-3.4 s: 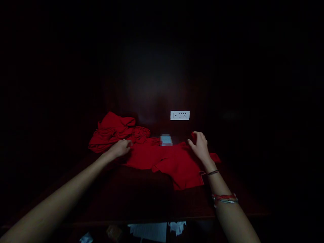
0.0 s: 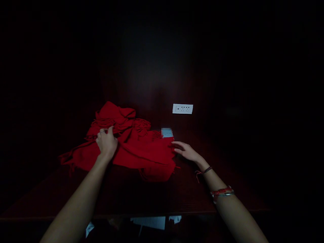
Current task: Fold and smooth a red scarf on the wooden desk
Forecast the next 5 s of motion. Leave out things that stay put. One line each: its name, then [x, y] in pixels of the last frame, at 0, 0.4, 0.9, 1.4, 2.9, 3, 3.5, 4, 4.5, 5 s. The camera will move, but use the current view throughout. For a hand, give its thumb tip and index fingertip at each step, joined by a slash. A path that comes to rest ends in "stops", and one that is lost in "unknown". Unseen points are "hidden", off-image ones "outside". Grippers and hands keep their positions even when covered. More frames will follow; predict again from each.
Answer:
red fringed scarf: [129, 153] [124, 153] [130, 148] [131, 144] [138, 159] [138, 159] [135, 159] [135, 166] [137, 167] [138, 165]
left hand: [116, 134]/[114, 126] [143, 145]/[144, 141] [149, 153]/[151, 142] [124, 138]/[123, 131] [124, 137]/[129, 132] [125, 138]/[130, 133] [108, 136]/[110, 132] [153, 155]/[155, 151] [152, 151]/[157, 153] [141, 144]/[146, 142]
right hand: [175, 150]/[171, 145] [189, 143]/[186, 144] [193, 142]/[189, 137] [181, 147]/[180, 148] [180, 151]/[172, 143] [179, 152]/[170, 146] [192, 137]/[191, 138] [179, 151]/[180, 151] [174, 158]/[169, 154] [182, 152]/[181, 149]

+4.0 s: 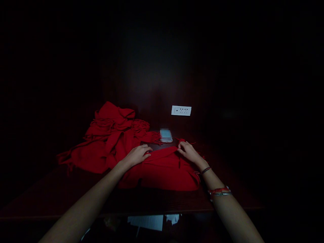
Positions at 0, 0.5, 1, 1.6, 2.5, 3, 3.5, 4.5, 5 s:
red fringed scarf: [134, 165] [137, 167] [137, 165] [136, 162] [127, 156] [127, 154] [132, 155] [129, 157] [133, 158]
left hand: [152, 155]/[154, 151] [151, 151]/[156, 153] [141, 144]/[146, 142] [129, 140]/[133, 135] [153, 162]/[154, 152] [157, 167]/[162, 158] [157, 162]/[163, 156] [161, 143]/[161, 144] [182, 147]/[183, 146]
right hand: [178, 151]/[179, 152] [173, 158]/[168, 154] [180, 152]/[179, 149] [188, 141]/[184, 139] [194, 145]/[195, 137] [184, 152]/[184, 152] [198, 151]/[196, 148] [194, 153]/[194, 151] [199, 145]/[201, 146]

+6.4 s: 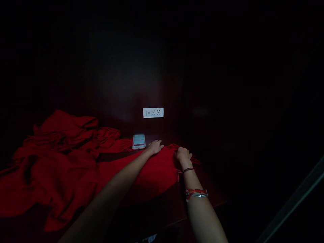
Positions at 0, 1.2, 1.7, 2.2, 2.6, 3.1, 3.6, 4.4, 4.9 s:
red fringed scarf: [96, 179] [93, 179] [97, 178] [95, 179] [94, 178] [94, 178] [94, 179] [89, 180] [93, 180]
left hand: [165, 147]/[163, 144] [167, 159]/[165, 152] [171, 153]/[170, 148] unknown
right hand: [178, 152]/[178, 151] [181, 153]/[180, 148] [177, 150]/[177, 147] [178, 151]/[177, 147] [180, 147]/[178, 142] [175, 163]/[179, 160] [167, 172]/[171, 161] unknown

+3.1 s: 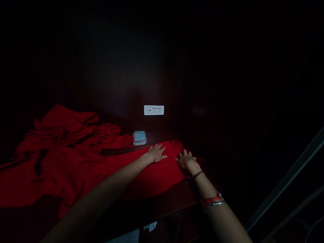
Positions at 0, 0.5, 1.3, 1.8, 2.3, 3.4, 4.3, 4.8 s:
right hand: [175, 158]/[179, 155] [169, 166]/[172, 156] unknown

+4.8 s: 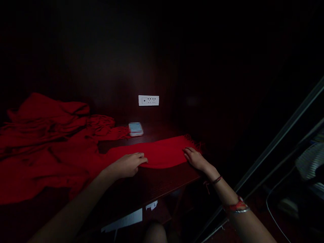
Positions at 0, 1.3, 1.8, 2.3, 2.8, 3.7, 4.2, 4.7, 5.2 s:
red fringed scarf: [104, 163] [100, 159] [102, 160] [103, 160] [98, 154] [102, 149] [101, 145] [102, 130] [113, 159]
left hand: [136, 166]/[146, 164] [137, 152]/[139, 153] [139, 155]/[139, 153] [137, 156]/[141, 156] [110, 142]/[118, 139] [81, 137]/[82, 138] [69, 134]/[72, 134] [67, 123]/[74, 120] [86, 149]/[87, 144]
right hand: [184, 153]/[182, 149] [173, 155]/[169, 149] [170, 151]/[168, 150] [172, 148]/[172, 148] [183, 134]/[180, 134] [190, 129]/[184, 128] [190, 125]/[185, 124] [196, 115]/[193, 115] [201, 122]/[200, 123]

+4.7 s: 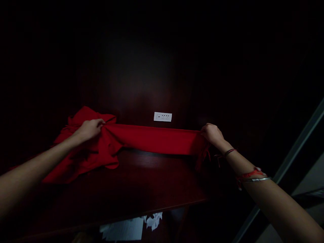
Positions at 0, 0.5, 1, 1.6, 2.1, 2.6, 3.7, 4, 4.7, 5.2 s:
red fringed scarf: [124, 138] [128, 163] [123, 143] [122, 170] [118, 163] [117, 162] [116, 162] stops
left hand: [103, 130]/[106, 128] [112, 151]/[112, 148] [101, 143]/[113, 139] [142, 165]/[143, 166] [145, 164]/[145, 156] [137, 163]/[139, 156] [143, 173]/[151, 171] [148, 170]/[148, 171] [146, 172]/[147, 174] [149, 173]/[147, 174]
right hand: [204, 134]/[202, 134] [209, 141]/[209, 142] [204, 143]/[201, 142] [201, 164]/[199, 166] [169, 161]/[170, 155] [174, 157]/[177, 152] [166, 174]/[164, 168] [164, 174]/[163, 170] [165, 172]/[166, 174] [167, 176]/[165, 175]

